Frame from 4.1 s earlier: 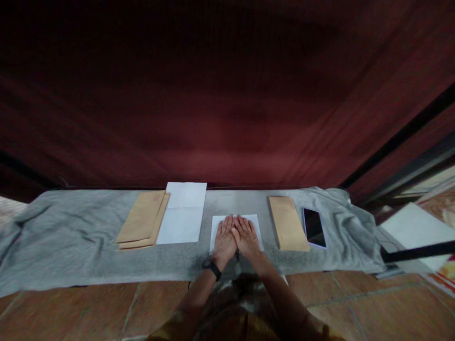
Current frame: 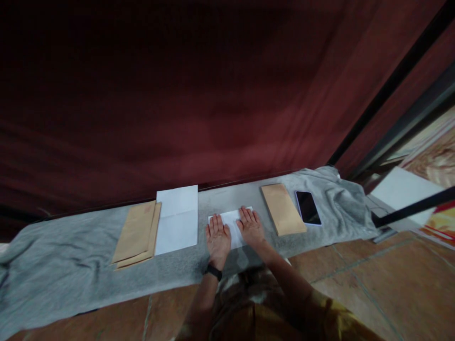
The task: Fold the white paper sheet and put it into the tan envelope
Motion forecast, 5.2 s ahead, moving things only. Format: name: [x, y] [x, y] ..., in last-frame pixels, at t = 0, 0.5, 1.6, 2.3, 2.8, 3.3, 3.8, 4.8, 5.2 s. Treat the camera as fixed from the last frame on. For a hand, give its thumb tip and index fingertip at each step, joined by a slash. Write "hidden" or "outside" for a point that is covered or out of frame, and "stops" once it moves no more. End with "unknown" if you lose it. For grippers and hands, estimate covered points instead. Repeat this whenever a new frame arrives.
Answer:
left hand: [224, 228]/[218, 217] [219, 233]/[211, 220] [230, 256]/[224, 240] [220, 259]/[210, 244] [233, 244]/[234, 228] [228, 241]/[220, 228] [222, 243]/[211, 231] [227, 227]/[222, 216] [221, 227]/[212, 217]
right hand: [239, 222]/[240, 211] [249, 222]/[251, 210] [241, 250]/[241, 232] [256, 243]/[259, 228] [238, 240]/[234, 228] [247, 235]/[248, 221] [253, 233]/[257, 219] [238, 223]/[238, 212] [247, 220]/[250, 208]

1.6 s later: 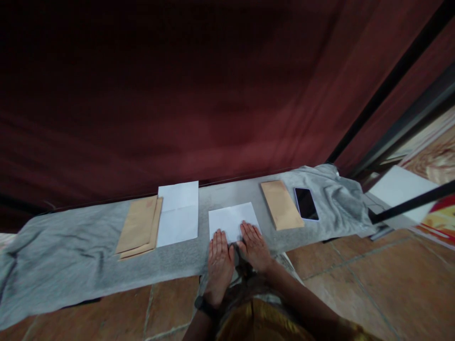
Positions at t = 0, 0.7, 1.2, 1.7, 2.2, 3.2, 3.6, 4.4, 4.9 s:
folded white paper sheet: [234, 224] [233, 224] [234, 224] [233, 224] [233, 223] [231, 223] [231, 224] [233, 223] [225, 215]
left hand: [229, 248]/[223, 233] [219, 252]/[210, 237] [232, 237]/[233, 222] [227, 234]/[219, 222] [221, 236]/[211, 225] [226, 221]/[222, 211] [221, 221]/[212, 212] [217, 223]/[214, 223] [210, 217]/[210, 220]
right hand: [239, 243]/[240, 226] [255, 237]/[258, 223] [237, 233]/[234, 222] [246, 229]/[247, 216] [252, 227]/[256, 215] [237, 218]/[237, 208] [246, 215]/[250, 204] [247, 215]/[250, 204] [250, 213]/[251, 205]

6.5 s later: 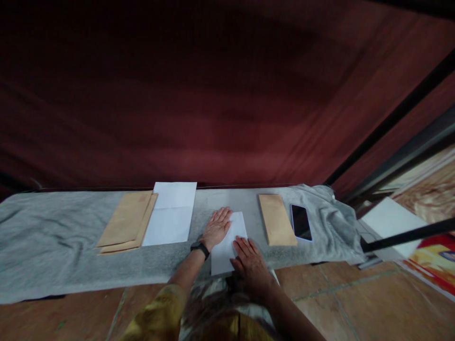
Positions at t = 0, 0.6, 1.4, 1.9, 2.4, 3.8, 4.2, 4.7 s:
left hand: [229, 223]/[232, 213] [240, 235]/[246, 226] [231, 263]/[236, 246] [211, 258]/[224, 246] [217, 260]/[225, 250] [229, 251]/[224, 233] [218, 254]/[213, 237] [244, 244]/[245, 231]
right hand: [235, 261]/[232, 245] [242, 271]/[233, 253] [241, 269]/[233, 253] [242, 260]/[232, 248] [236, 251]/[230, 240] [238, 253]/[237, 237] [246, 258]/[247, 240] [233, 263]/[233, 249]

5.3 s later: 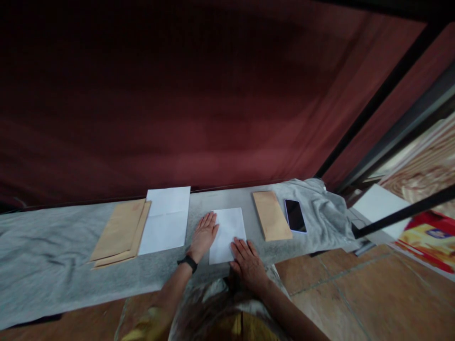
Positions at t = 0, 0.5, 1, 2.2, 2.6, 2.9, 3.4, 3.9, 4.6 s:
left hand: [215, 226]/[216, 216] [202, 264]/[219, 252] [201, 257]/[220, 252] [210, 238]/[206, 223] [222, 239]/[222, 225] [226, 241]/[228, 225] [214, 236]/[209, 224] [213, 237]/[207, 224] [212, 248]/[220, 238]
right hand: [234, 262]/[231, 246] [233, 265]/[231, 248] [234, 264]/[231, 249] [241, 232]/[241, 234] [241, 232]/[241, 226] [226, 236]/[223, 225] [234, 231]/[236, 218] [229, 239]/[230, 225] [235, 240]/[238, 226]

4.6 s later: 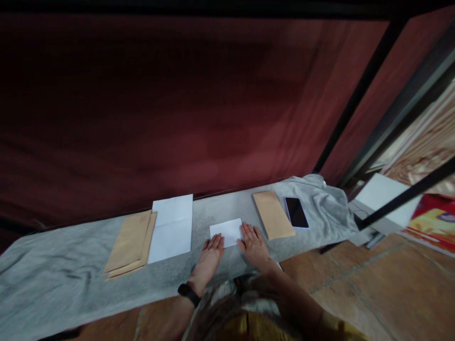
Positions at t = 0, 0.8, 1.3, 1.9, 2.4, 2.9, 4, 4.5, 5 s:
left hand: [218, 251]/[225, 241] [212, 225]/[210, 221] [216, 240]/[217, 229] [222, 244]/[216, 232] [220, 245]/[213, 232] [241, 240]/[241, 230] [217, 241]/[212, 230] [219, 229]/[225, 229] [227, 252]/[233, 248]
right hand: [240, 241]/[241, 228] [241, 225]/[240, 230] [240, 229]/[239, 221] [236, 240]/[234, 227] [241, 243]/[240, 227] [237, 257]/[233, 244] [242, 260]/[242, 242] [244, 257]/[243, 240] [254, 241]/[252, 227]

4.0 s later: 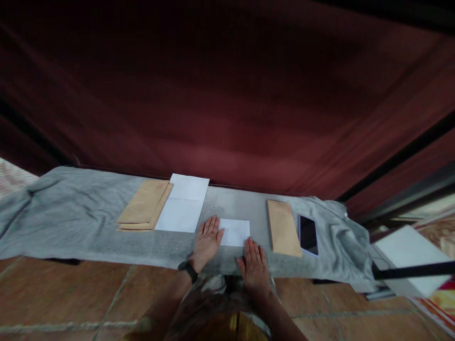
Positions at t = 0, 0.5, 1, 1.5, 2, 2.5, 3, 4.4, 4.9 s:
left hand: [221, 232]/[219, 220] [227, 221]/[232, 223] [229, 246]/[235, 244] [237, 243]/[239, 229] [239, 246]/[235, 229] [233, 243]/[234, 228] [227, 240]/[225, 226] [223, 246]/[222, 246] [221, 247]/[217, 235]
right hand: [240, 259]/[246, 242] [244, 258]/[247, 241] [258, 246]/[259, 232] [243, 239]/[245, 226] [250, 239]/[253, 226] [242, 240]/[243, 228] [248, 238]/[252, 226] [249, 230]/[246, 227] [252, 229]/[247, 221]

